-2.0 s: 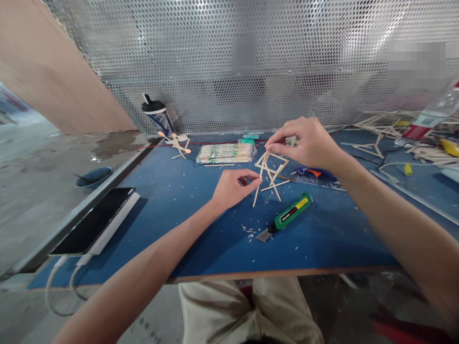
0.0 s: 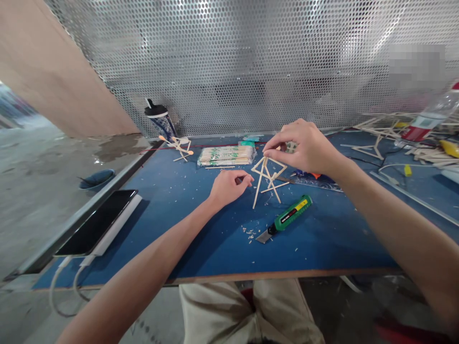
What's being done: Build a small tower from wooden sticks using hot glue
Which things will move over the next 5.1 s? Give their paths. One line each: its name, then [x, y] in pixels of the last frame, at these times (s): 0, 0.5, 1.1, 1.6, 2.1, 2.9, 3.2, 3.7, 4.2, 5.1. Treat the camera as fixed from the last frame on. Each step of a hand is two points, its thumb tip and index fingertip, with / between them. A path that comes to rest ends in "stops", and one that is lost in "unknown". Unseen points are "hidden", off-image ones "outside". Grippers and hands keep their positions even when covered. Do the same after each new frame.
left hand: [250, 178]/[253, 183] [254, 191]/[260, 189] [262, 178]/[264, 174] [264, 178]/[265, 177] [252, 167]/[257, 166] [264, 180]/[264, 182] [263, 182]/[262, 183] [263, 183]/[263, 185] stops

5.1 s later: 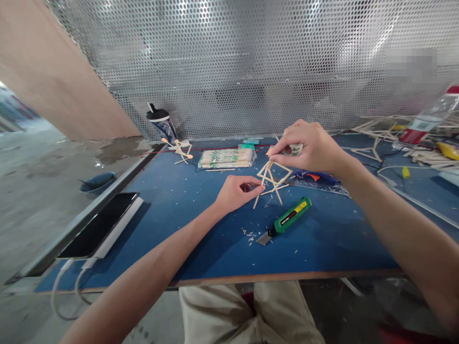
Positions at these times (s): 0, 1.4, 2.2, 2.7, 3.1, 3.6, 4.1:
left hand: [264, 188]/[264, 188] [264, 188]/[262, 189] [259, 185]/[263, 186] [259, 184]/[262, 187] [263, 182]/[260, 171] [268, 177]/[264, 169] [268, 174]/[266, 170]

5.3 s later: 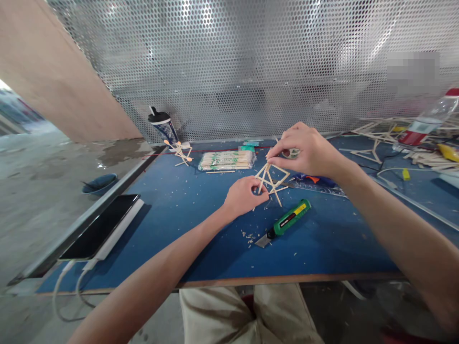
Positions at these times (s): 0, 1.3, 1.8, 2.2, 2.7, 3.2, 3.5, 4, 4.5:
left hand: [265, 193]/[264, 197] [266, 175]/[265, 174] [265, 176]/[264, 178] [265, 182]/[262, 185] [263, 196]/[261, 201] [268, 176]/[267, 177] [267, 176]/[267, 180] [267, 179]/[265, 182] [267, 194]/[265, 197]

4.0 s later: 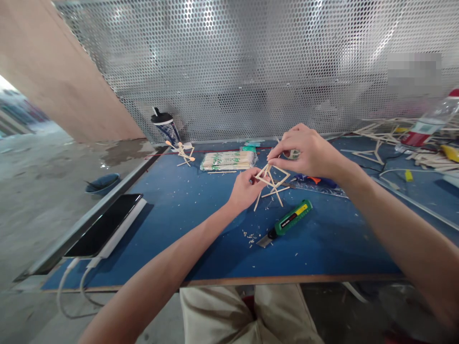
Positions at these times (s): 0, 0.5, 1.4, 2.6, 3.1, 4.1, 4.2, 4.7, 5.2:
wooden stick frame with long legs: [272, 180] [272, 179] [272, 180] [275, 186] [276, 195] [269, 182] [259, 166] [259, 165] [263, 167]
left hand: [269, 179]/[267, 182] [268, 194]/[267, 197] [256, 173]/[264, 170] [258, 171]/[264, 178] [268, 176]/[268, 190] [264, 172]/[265, 184] [256, 163]/[260, 172] [262, 168]/[263, 169] [268, 173]/[268, 172]
right hand: [273, 162]/[271, 163] [273, 161]/[272, 164] [273, 162]/[271, 164] [279, 160]/[277, 164] [273, 170]/[273, 174] [278, 163]/[273, 163] [281, 160]/[277, 160] [268, 179]/[262, 175] [266, 180]/[263, 179]

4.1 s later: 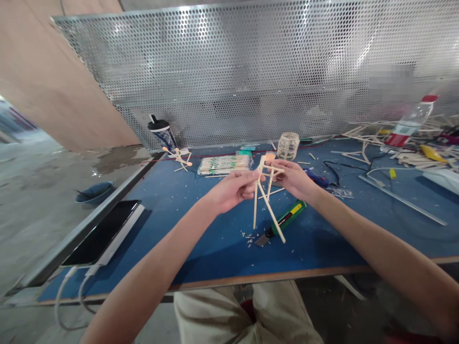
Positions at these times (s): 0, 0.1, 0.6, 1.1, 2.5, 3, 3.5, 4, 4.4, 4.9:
wooden stick frame with long legs: [265, 183] [255, 169] [254, 167] [259, 170] [242, 162] [241, 162] [243, 164] stops
blue hot glue gun: [318, 180] [318, 180] [318, 180] [318, 180] [309, 177] [315, 144] [290, 166] [286, 173] [284, 175] [282, 176]
left hand: [260, 173]/[261, 185] [252, 166]/[256, 174] [258, 170]/[259, 171] [263, 175]/[263, 174] [243, 161]/[245, 161] [240, 160]/[243, 163] [243, 161]/[246, 164] [247, 164]/[249, 165] stops
right hand: [273, 165]/[268, 165] [275, 163]/[271, 163] [263, 181]/[258, 177] [262, 182]/[259, 181] [306, 181]/[315, 177] [305, 154]/[311, 156] [278, 175]/[279, 168] [277, 178]/[283, 182] [278, 179]/[286, 185] [277, 181]/[289, 185]

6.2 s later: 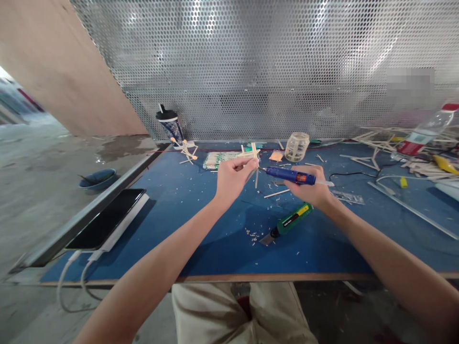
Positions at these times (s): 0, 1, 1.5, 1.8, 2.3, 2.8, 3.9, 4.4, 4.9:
wooden stick frame with long legs: [254, 159] [254, 159] [255, 158] [254, 156] [244, 148] [246, 149] [245, 151] [243, 150] [246, 153]
blue hot glue gun: [293, 176] [293, 176] [293, 177] [300, 167] [318, 157] [322, 182] [322, 182] [322, 182] hidden
left hand: [257, 161]/[258, 163] [258, 162]/[258, 166] [257, 162]/[258, 165] [257, 160]/[258, 162] [248, 157]/[247, 154] [250, 158]/[249, 155] [251, 158]/[250, 157] [248, 156]/[248, 156] [246, 154]/[248, 154]
right hand: [286, 179]/[299, 187] [287, 180]/[300, 187] [287, 180]/[300, 187] [291, 172]/[295, 176] [303, 169]/[307, 172] unknown

